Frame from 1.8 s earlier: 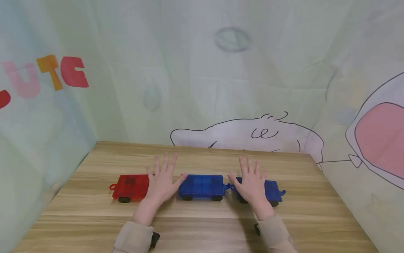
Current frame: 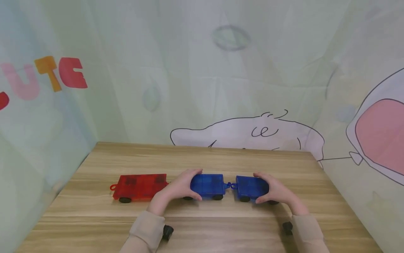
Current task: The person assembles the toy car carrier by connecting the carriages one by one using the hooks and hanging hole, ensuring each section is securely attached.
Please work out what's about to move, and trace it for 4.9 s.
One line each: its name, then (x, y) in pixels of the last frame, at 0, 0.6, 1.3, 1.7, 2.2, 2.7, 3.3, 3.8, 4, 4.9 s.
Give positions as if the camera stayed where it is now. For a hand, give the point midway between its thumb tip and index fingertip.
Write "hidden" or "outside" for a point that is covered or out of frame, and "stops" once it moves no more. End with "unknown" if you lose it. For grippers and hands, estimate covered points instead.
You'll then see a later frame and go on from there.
right hand: (246, 186) (246, 186) (245, 185) (243, 185) (242, 185) (241, 185) (241, 185) (241, 186) (241, 186) (233, 176)

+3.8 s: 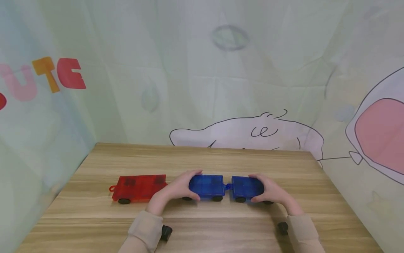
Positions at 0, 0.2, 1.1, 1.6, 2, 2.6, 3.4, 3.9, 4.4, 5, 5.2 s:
right hand: (241, 186) (241, 186) (233, 176) (205, 176) (192, 181) (189, 185) stops

